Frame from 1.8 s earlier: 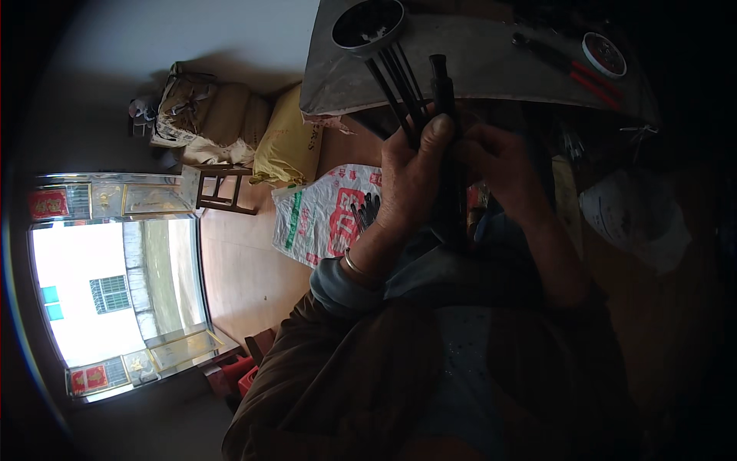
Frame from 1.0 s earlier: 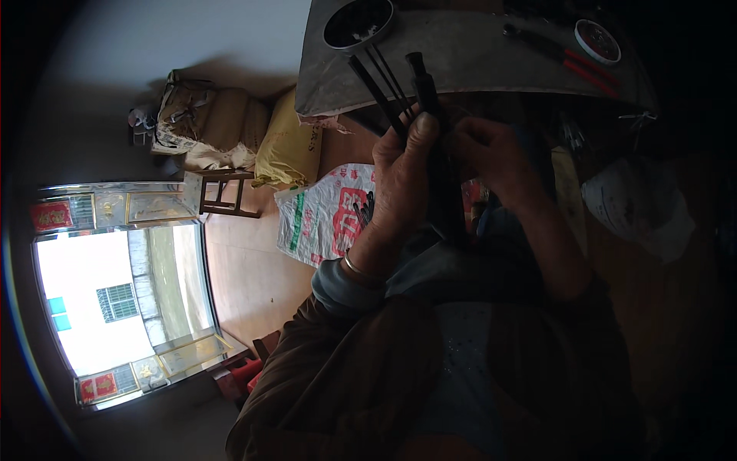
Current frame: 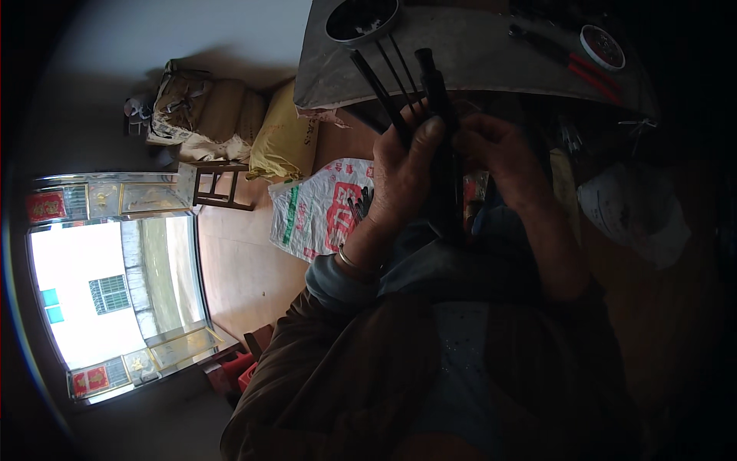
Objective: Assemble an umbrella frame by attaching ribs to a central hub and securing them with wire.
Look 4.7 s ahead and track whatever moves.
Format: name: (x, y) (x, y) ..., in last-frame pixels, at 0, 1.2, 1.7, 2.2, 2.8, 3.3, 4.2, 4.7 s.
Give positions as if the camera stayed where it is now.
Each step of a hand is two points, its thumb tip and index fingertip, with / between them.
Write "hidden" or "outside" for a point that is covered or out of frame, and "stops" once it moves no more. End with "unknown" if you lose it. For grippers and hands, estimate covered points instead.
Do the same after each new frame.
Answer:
black umbrella frame with ribs and hub: (433, 131) (438, 133) (441, 131) (447, 131) (450, 133) (447, 129) stops
left hand: (435, 122)/(444, 99) (435, 121)/(458, 106) (440, 115)/(467, 104) (439, 118)/(470, 118) (439, 121)/(471, 119) (440, 116)/(467, 107) stops
right hand: (456, 136)/(449, 136) (454, 144)/(457, 140) (456, 141)/(453, 115) (462, 147)/(453, 113) (467, 148)/(456, 114) (466, 136)/(453, 112) (463, 140)/(464, 107) (466, 143)/(477, 120)

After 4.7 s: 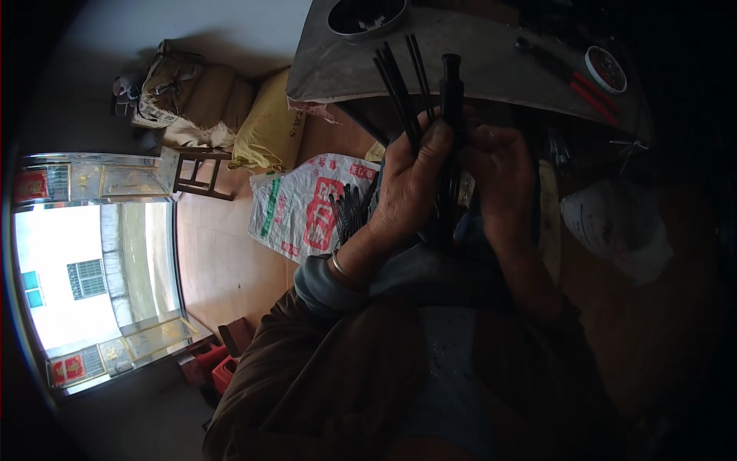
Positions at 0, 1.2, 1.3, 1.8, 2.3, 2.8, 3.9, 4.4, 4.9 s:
black umbrella frame with ribs and hub: (444, 134) (446, 133) (446, 133) (443, 136) (449, 138) (450, 136) stops
left hand: (444, 123)/(468, 113) (448, 124)/(468, 111) (445, 127)/(464, 111) (442, 128)/(462, 113) (450, 134)/(468, 114) (453, 130)/(473, 113) (459, 132)/(479, 114) (461, 131)/(485, 117) (459, 128)/(479, 112)
right hand: (463, 152)/(476, 130) (466, 151)/(454, 133) (466, 151)/(451, 135) (466, 152)/(454, 138) (468, 154)/(456, 146) (469, 156)/(456, 150) (472, 157)/(458, 148) (473, 157)/(460, 156) (470, 151)/(456, 146)

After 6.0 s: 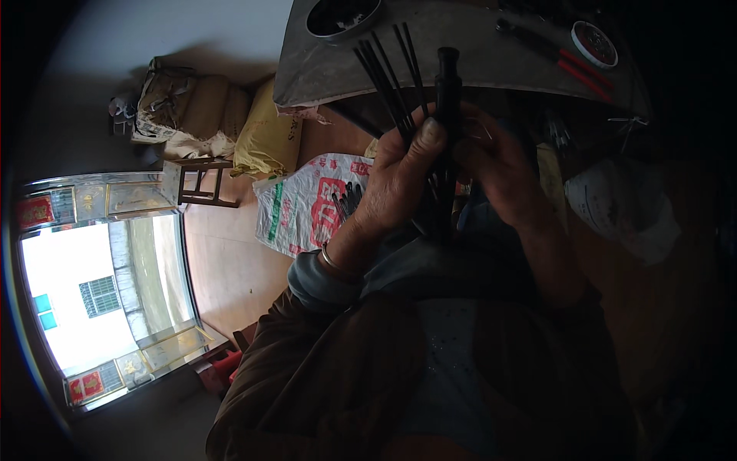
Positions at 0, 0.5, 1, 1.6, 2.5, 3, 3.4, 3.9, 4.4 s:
black umbrella frame with ribs and hub: (440, 129) (445, 132) (418, 112) (385, 104) (359, 120) (395, 109) (406, 109) (407, 109) (403, 104)
thin metal wire: (484, 130) (485, 135) (449, 102) (418, 85) (379, 98) (410, 96) (441, 96) (439, 94) (433, 84)
left hand: (433, 123)/(458, 110) (442, 130)/(471, 121) (410, 89)/(443, 82) (372, 86)/(408, 79) (344, 109)/(368, 97) (385, 96)/(401, 90) (398, 100)/(412, 93) (397, 98)/(418, 92) (397, 97)/(412, 90)
right hand: (453, 145)/(440, 108) (456, 153)/(446, 116) (444, 117)/(446, 90) (420, 93)/(416, 103) (370, 127)/(383, 133) (407, 119)/(419, 128) (419, 119)/(432, 136) (417, 124)/(426, 138) (417, 109)/(423, 121)

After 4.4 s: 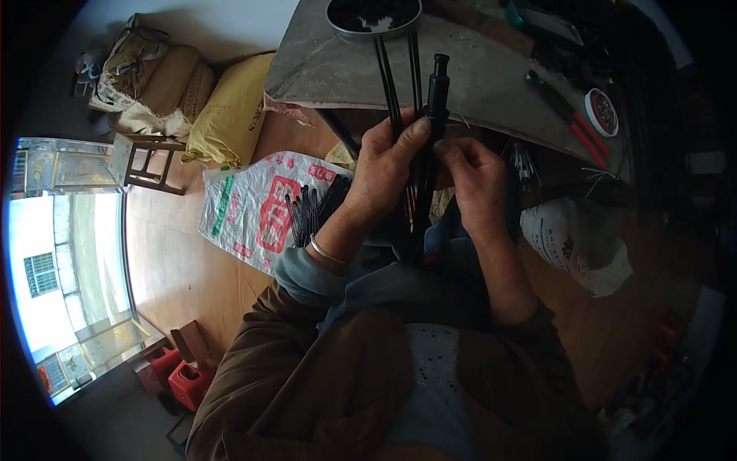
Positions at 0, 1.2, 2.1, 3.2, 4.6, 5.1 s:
black umbrella frame with ribs and hub: (426, 134) (425, 136) (429, 142) (434, 144) (453, 149) (450, 144)
thin metal wire: (462, 121) (464, 125) (466, 130) (470, 137) (485, 143) (487, 134)
left hand: (426, 127)/(438, 121) (424, 126)/(433, 117) (427, 136)/(440, 122) (427, 139)/(444, 127) (452, 144)/(465, 131) (455, 137)/(459, 126)
right hand: (440, 143)/(439, 154) (437, 147)/(440, 157) (440, 154)/(439, 161) (458, 154)/(457, 160) (494, 157)/(482, 154) (460, 169)/(462, 169)

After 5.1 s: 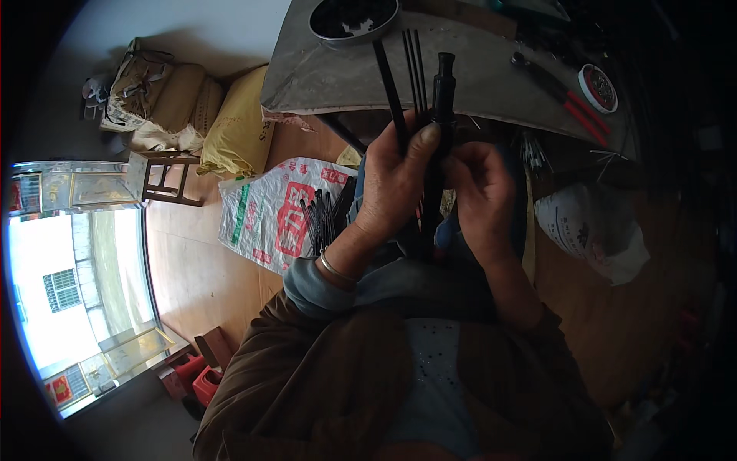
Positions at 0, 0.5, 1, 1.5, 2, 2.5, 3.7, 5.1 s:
black umbrella frame with ribs and hub: (433, 136) (439, 139) (438, 143) (440, 150) (445, 152) (451, 154) (446, 156) (440, 150)
thin metal wire: (471, 122) (476, 128) (475, 131) (482, 146) (481, 152) (485, 159) (473, 158) (466, 153)
left hand: (435, 128)/(440, 117) (441, 134)/(448, 130) (436, 138)/(443, 127) (437, 153)/(448, 132) (439, 155)/(458, 133) (443, 155)/(464, 140) (444, 158)/(457, 140) (439, 141)/(460, 143)
right hand: (447, 160)/(450, 159) (457, 149)/(457, 157) (455, 152)/(453, 159) (458, 162)/(457, 152) (457, 168)/(450, 125) (463, 171)/(458, 135) (457, 170)/(447, 139) (478, 166)/(479, 164)

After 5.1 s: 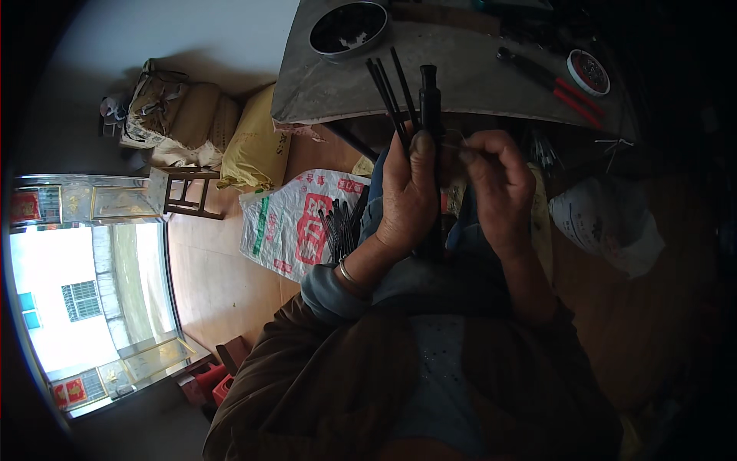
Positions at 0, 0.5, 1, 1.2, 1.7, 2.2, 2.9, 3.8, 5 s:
black umbrella frame with ribs and hub: (427, 143) (429, 141) (420, 146) (410, 140) (416, 139) (414, 138) (420, 140) (429, 150) (423, 156)
red-handled pliers: (554, 85) (554, 85) (548, 83) (548, 75) (583, 150) (504, 182) (507, 179) (512, 217) (504, 226)
thin metal wire: (453, 144) (452, 146) (442, 142) (442, 138) (442, 129) (440, 126) (447, 128) (455, 147) (453, 155)
left hand: (424, 134)/(447, 135) (418, 135)/(441, 142) (420, 142)/(437, 135) (411, 135)/(427, 133) (414, 127)/(432, 132) (412, 128)/(429, 131) (422, 128)/(434, 133) (416, 138)/(450, 147) (409, 154)/(444, 159)
right hand: (465, 155)/(466, 153) (465, 151)/(461, 143) (541, 93)/(553, 85) (544, 82)/(554, 78) (595, 128)/(574, 131) (507, 190)/(505, 167) (515, 183)/(507, 161) (504, 231)/(497, 228) (511, 271)/(504, 242)

